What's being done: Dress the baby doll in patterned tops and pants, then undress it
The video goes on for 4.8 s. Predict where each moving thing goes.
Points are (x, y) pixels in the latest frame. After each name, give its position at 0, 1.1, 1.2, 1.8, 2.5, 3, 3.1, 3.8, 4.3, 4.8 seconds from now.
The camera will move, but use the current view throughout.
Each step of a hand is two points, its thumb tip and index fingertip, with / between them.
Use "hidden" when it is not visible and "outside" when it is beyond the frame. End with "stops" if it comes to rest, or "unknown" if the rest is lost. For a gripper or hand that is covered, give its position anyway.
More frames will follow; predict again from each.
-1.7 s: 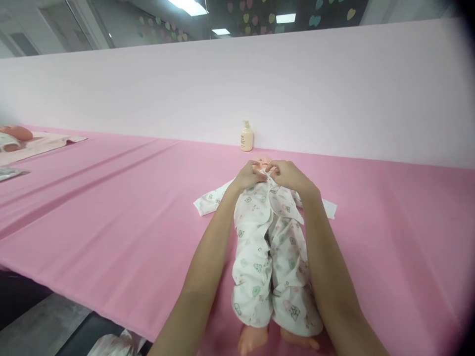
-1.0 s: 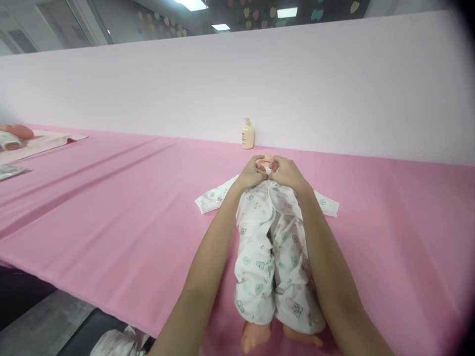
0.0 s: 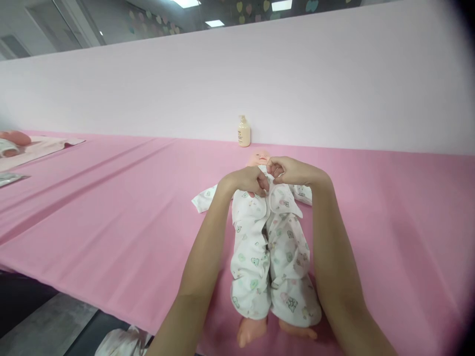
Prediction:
white patterned baby top: (266, 192) (265, 193) (266, 193) (265, 197) (265, 197) (263, 203) (265, 196) stops
left hand: (264, 196)/(268, 195) (265, 191)/(267, 188) (266, 190)/(265, 186) (269, 186)/(267, 178) (268, 196)/(269, 181) (265, 202)/(265, 187) (266, 202)/(265, 188) (249, 213)/(241, 223) stops
right hand: (278, 183)/(270, 176) (275, 182)/(260, 163) (274, 182)/(260, 163) (266, 191)/(250, 177) (269, 188)/(258, 178) (264, 195)/(267, 186) (266, 194)/(268, 188) (284, 228)/(283, 210) (284, 225)/(292, 208) (285, 225)/(292, 208)

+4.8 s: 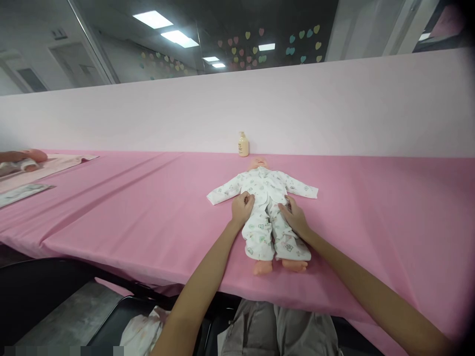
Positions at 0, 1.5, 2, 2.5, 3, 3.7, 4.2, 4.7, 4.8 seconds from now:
left hand: (252, 196)/(247, 205) (252, 196)/(247, 204) (249, 197)/(243, 205) (241, 195)/(243, 200) (250, 195)/(248, 203) (248, 189)/(242, 201) (255, 159)/(257, 161) (258, 168)/(258, 169) (257, 168)/(259, 169)
right hand: (280, 204)/(285, 195) (280, 204)/(285, 195) (281, 203)/(285, 195) (296, 200)/(293, 202) (294, 200)/(292, 204) (300, 198)/(305, 207) (276, 156)/(279, 157) (262, 168)/(257, 170) (262, 168)/(257, 170)

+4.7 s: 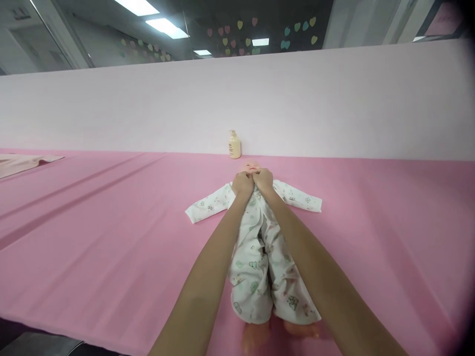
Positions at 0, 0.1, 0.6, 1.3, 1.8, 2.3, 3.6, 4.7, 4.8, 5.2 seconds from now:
white patterned baby top: (255, 196) (255, 195) (254, 197) (254, 203) (258, 205) (260, 207) (261, 211) (262, 217) (261, 218) (270, 214)
left hand: (251, 175)/(252, 176) (250, 176)/(252, 176) (249, 176)/(251, 174) (251, 178)/(255, 175) (250, 185)/(254, 185) (255, 184)/(257, 185) (264, 202)/(258, 212) (260, 196)/(257, 200) (260, 193)/(256, 201) (266, 201)/(254, 200)
right hand: (256, 175)/(250, 178) (255, 176)/(250, 177) (255, 177)/(251, 171) (256, 185)/(254, 169) (261, 187)/(255, 189) (264, 186)/(260, 186) (267, 202)/(265, 203) (267, 216)/(263, 200) (273, 214)/(264, 200) (301, 192)/(293, 190)

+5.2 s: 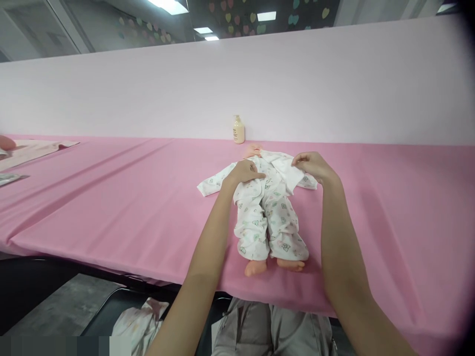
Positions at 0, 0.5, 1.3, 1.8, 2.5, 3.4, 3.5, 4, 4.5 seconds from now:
white patterned baby top: (267, 173) (261, 174) (259, 180) stops
white patterned baby pants: (268, 222) (268, 222) (263, 216) (264, 228) (272, 241) (268, 252) (268, 254) (270, 282) (275, 307)
left hand: (266, 175)/(255, 175) (213, 169)/(212, 163) (250, 169)/(252, 171) (245, 202)/(242, 204) (259, 253)/(244, 221) (268, 275)/(252, 237) (267, 271)/(252, 241) (253, 277)/(250, 255) (253, 316)/(268, 308)
right hand: (296, 168)/(290, 166) (315, 175)/(313, 172) (262, 172)/(262, 173) (256, 189)/(260, 192) (272, 239)/(281, 210) (278, 266)/(288, 239) (279, 263)/(288, 240) (298, 280)/(294, 263) (307, 312)/(290, 302)

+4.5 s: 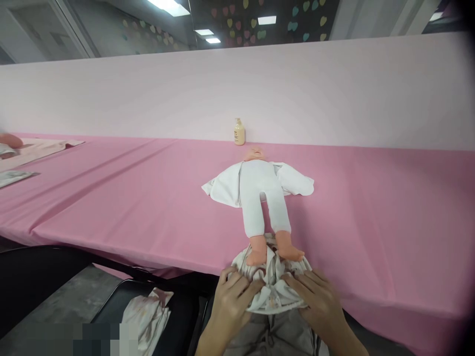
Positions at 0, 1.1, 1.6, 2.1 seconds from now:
white patterned baby pants: (271, 282) (274, 304) (278, 316) (282, 328)
left hand: (253, 289)/(265, 284) (261, 328)/(261, 302) unknown
right hand: (297, 287)/(283, 280) (302, 342)/(293, 320) unknown

